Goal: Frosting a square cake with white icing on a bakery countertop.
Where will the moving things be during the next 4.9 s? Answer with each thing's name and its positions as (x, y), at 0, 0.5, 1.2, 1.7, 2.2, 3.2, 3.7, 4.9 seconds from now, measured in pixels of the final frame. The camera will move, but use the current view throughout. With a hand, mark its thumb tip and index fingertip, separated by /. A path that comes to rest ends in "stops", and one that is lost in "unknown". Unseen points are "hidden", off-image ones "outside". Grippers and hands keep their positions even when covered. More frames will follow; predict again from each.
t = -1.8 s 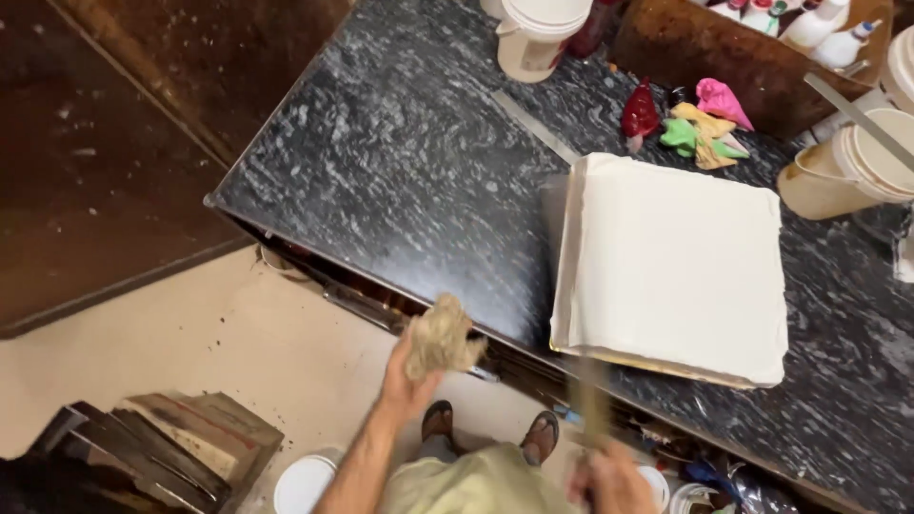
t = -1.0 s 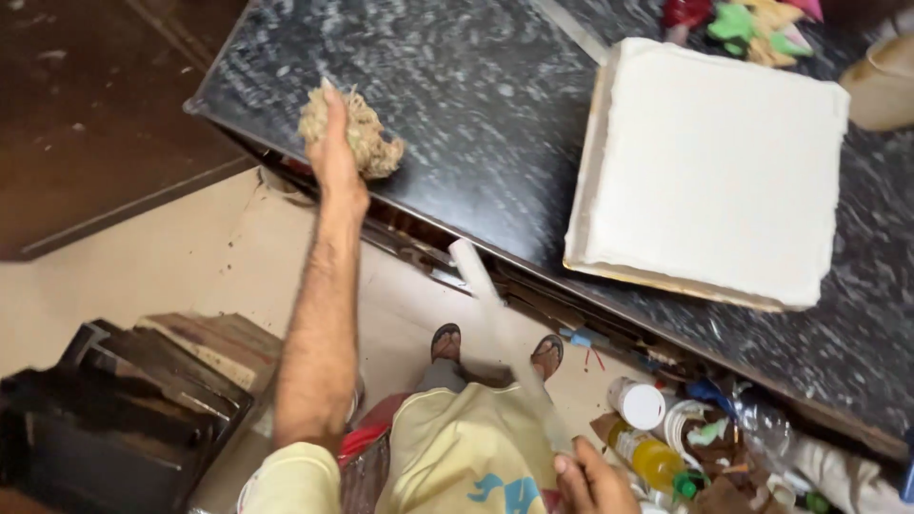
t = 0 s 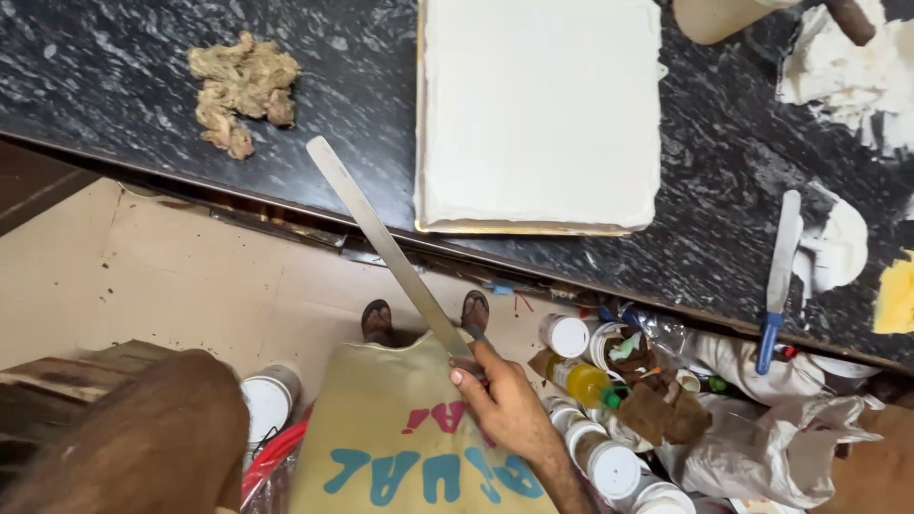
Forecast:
long palette knife with black handle: (403, 268) (732, 199) (862, 228) (745, 234) (696, 218) (551, 212) (657, 175) (516, 211)
square white frosted cake on gold board: (540, 111) (540, 111) (540, 111) (501, 95) (489, 89) (508, 88) (513, 97) (520, 106)
right hand: (459, 372)/(466, 361) (638, 339)/(637, 321) (752, 324)/(761, 300) (697, 338)/(726, 281) (685, 305)/(704, 266) (596, 305)/(589, 261) (660, 296)/(663, 249) (584, 300)/(571, 256)

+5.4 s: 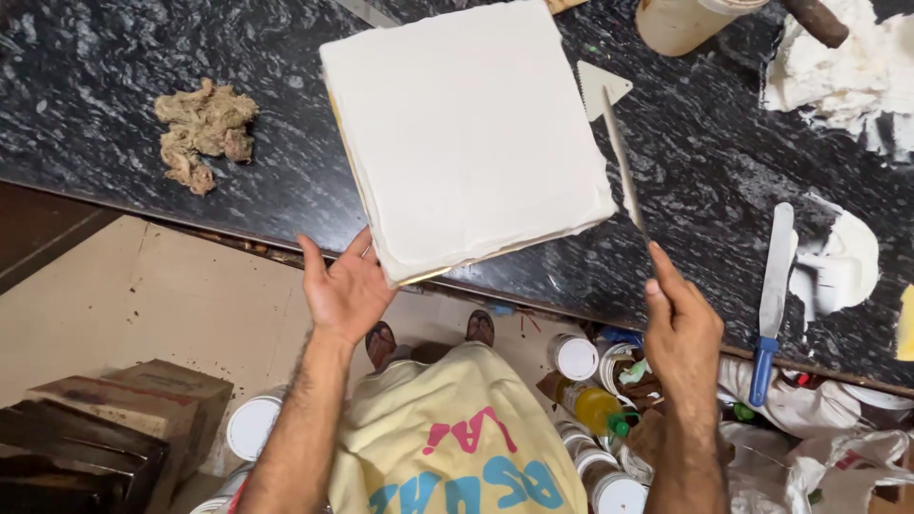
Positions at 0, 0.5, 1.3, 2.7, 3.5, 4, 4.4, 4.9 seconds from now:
long palette knife with black handle: (631, 200) (601, 171) (620, 194) (730, 254) (638, 199) (567, 215) (534, 231) (620, 189)
left hand: (296, 237)/(387, 217) (313, 230)/(388, 213) (318, 224)/(392, 210) (298, 244)/(392, 220) (296, 218)/(369, 200) (316, 216)/(375, 197) stops
right hand: (652, 283)/(659, 244) (626, 246)/(625, 210) (637, 284)/(642, 242) (699, 317)/(714, 286) (652, 273)/(656, 239) (594, 294)/(589, 254) (579, 311)/(568, 272) (641, 260)/(638, 224)

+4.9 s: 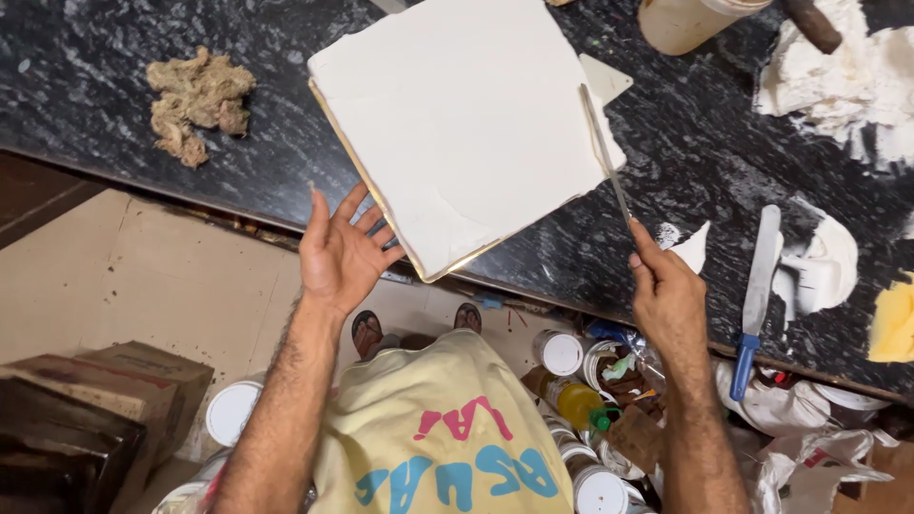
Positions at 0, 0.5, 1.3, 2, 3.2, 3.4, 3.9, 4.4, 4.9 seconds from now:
long palette knife with black handle: (617, 186) (467, 252) (635, 258) (608, 179) (613, 274) (599, 256) (623, 161) (554, 172) (426, 246)
square white frosted cake on gold board: (466, 121) (472, 118) (477, 117) (462, 123) (475, 110) (462, 112) (456, 119) (460, 115) (455, 106)
left hand: (313, 193)/(375, 181) (332, 196)/(384, 180) (264, 169)/(350, 152) (303, 187)/(361, 168) (255, 184)/(351, 160) (259, 171)/(345, 148) (272, 183)/(345, 163) (294, 185)/(357, 162) (300, 192)/(358, 166)
right hand: (634, 257)/(633, 221) (529, 327)/(510, 285) (617, 314)/(632, 283) (622, 257)/(620, 220) (602, 337)/(614, 303) (594, 319)/(608, 286) (627, 239)/(633, 202) (579, 258)/(575, 217) (495, 319)/(478, 270)

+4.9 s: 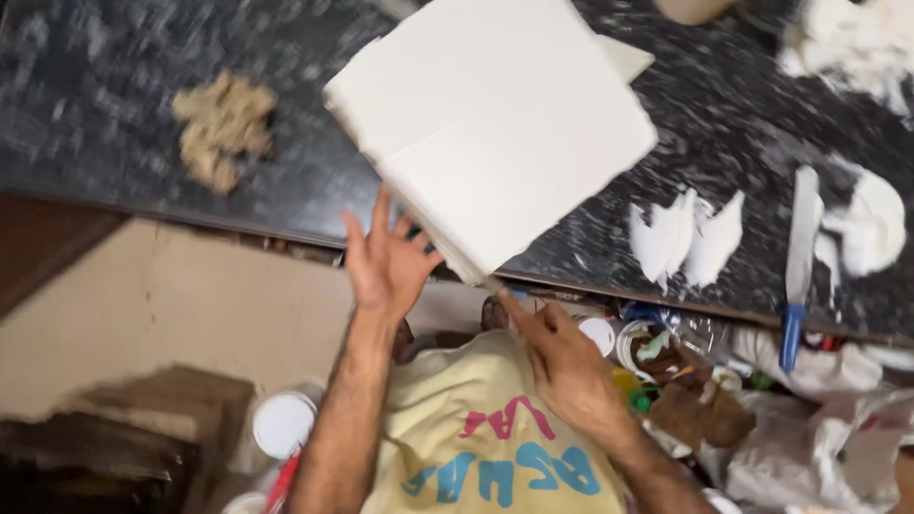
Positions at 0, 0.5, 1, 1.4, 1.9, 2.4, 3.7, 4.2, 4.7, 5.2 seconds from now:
long palette knife with black handle: (464, 257) (715, 298) (632, 268) (680, 274) (706, 259) (618, 300) (715, 191) (672, 183) (618, 195) (482, 260)
square white frosted cake on gold board: (490, 120) (407, 115) (420, 111) (448, 119) (465, 120) (510, 122) (527, 146) (505, 132) (511, 132) (518, 131)
left hand: (345, 208)/(394, 180) (430, 261)/(413, 242) (460, 277)/(445, 226) (461, 272)/(439, 236) (466, 249)/(445, 232) (470, 254)/(458, 241) (326, 205)/(406, 182) (351, 203)/(396, 181) (370, 208)/(407, 184) (387, 216)/(424, 191)
right hand: (533, 327)/(517, 279) (695, 338)/(713, 313) (625, 327)/(642, 303) (666, 332)/(664, 314) (672, 316)/(698, 285) (615, 343)/(615, 322) (696, 284)/(716, 243) (680, 267)/(690, 231) (641, 279)/(640, 243) (554, 335)/(540, 295)

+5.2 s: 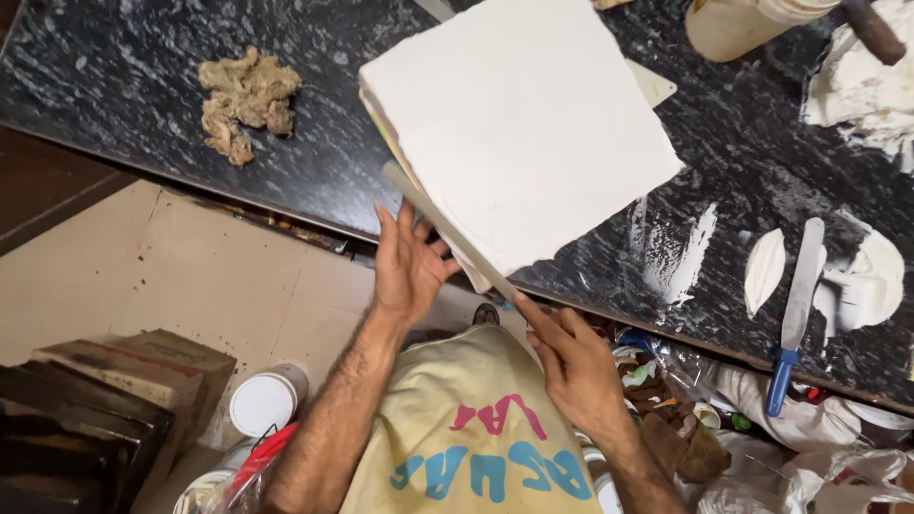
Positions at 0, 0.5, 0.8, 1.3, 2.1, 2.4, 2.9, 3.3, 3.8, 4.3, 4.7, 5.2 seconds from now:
long palette knife with black handle: (474, 257) (670, 218) (660, 206) (538, 223) (630, 280) (604, 291) (765, 272) (671, 177) (652, 165) (617, 168) (545, 182) (476, 236)
square white frosted cake on gold board: (517, 128) (511, 129) (510, 128) (518, 117) (520, 110) (515, 103) (518, 117) (512, 126) (502, 125) (510, 126) (519, 123) (520, 119)
left hand: (380, 209)/(420, 184) (324, 220)/(416, 203) (333, 210)/(430, 201) (350, 213)/(439, 201) (397, 223)/(465, 219) (426, 228)/(498, 233) (350, 205)/(423, 195) (318, 178)/(394, 158) (339, 175)/(390, 155) (348, 175)/(395, 153) (354, 174)/(402, 152) (337, 173)/(404, 149)
right hand: (543, 336)/(531, 295) (670, 300)/(682, 267) (663, 286)/(670, 249) (572, 307)/(568, 267) (604, 345)/(630, 302) (596, 321)/(609, 293) (692, 331)/(721, 291) (665, 278)/(680, 237) (658, 252)/(663, 214) (637, 259)/(638, 219) (583, 272)/(575, 232) (550, 339)/(535, 291)

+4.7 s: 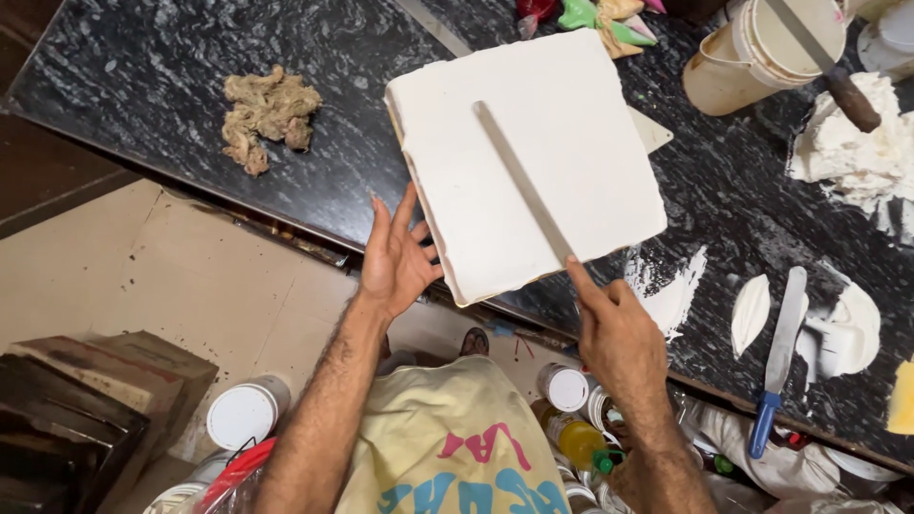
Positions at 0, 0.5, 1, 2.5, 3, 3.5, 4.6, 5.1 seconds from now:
long palette knife with black handle: (546, 218) (480, 266) (655, 235) (658, 274) (535, 287) (689, 266) (654, 245) (613, 241)
square white frosted cake on gold board: (524, 164) (524, 161) (506, 156) (504, 161) (513, 153) (511, 157) (506, 166) (513, 158)
left hand: (371, 202)/(414, 185) (355, 201)/(416, 183) (351, 200)/(402, 182) (355, 200)/(404, 183) (357, 198)/(405, 179) (392, 242)/(456, 233) (326, 211)/(412, 203) (340, 209)/(414, 201)
right hand: (580, 303)/(573, 266) (548, 366)/(535, 319) (658, 320)/(667, 284) (660, 358)/(669, 321) (573, 384)/(567, 338) (639, 361)/(656, 327) (655, 323)/(667, 289) (626, 321)/(629, 286)

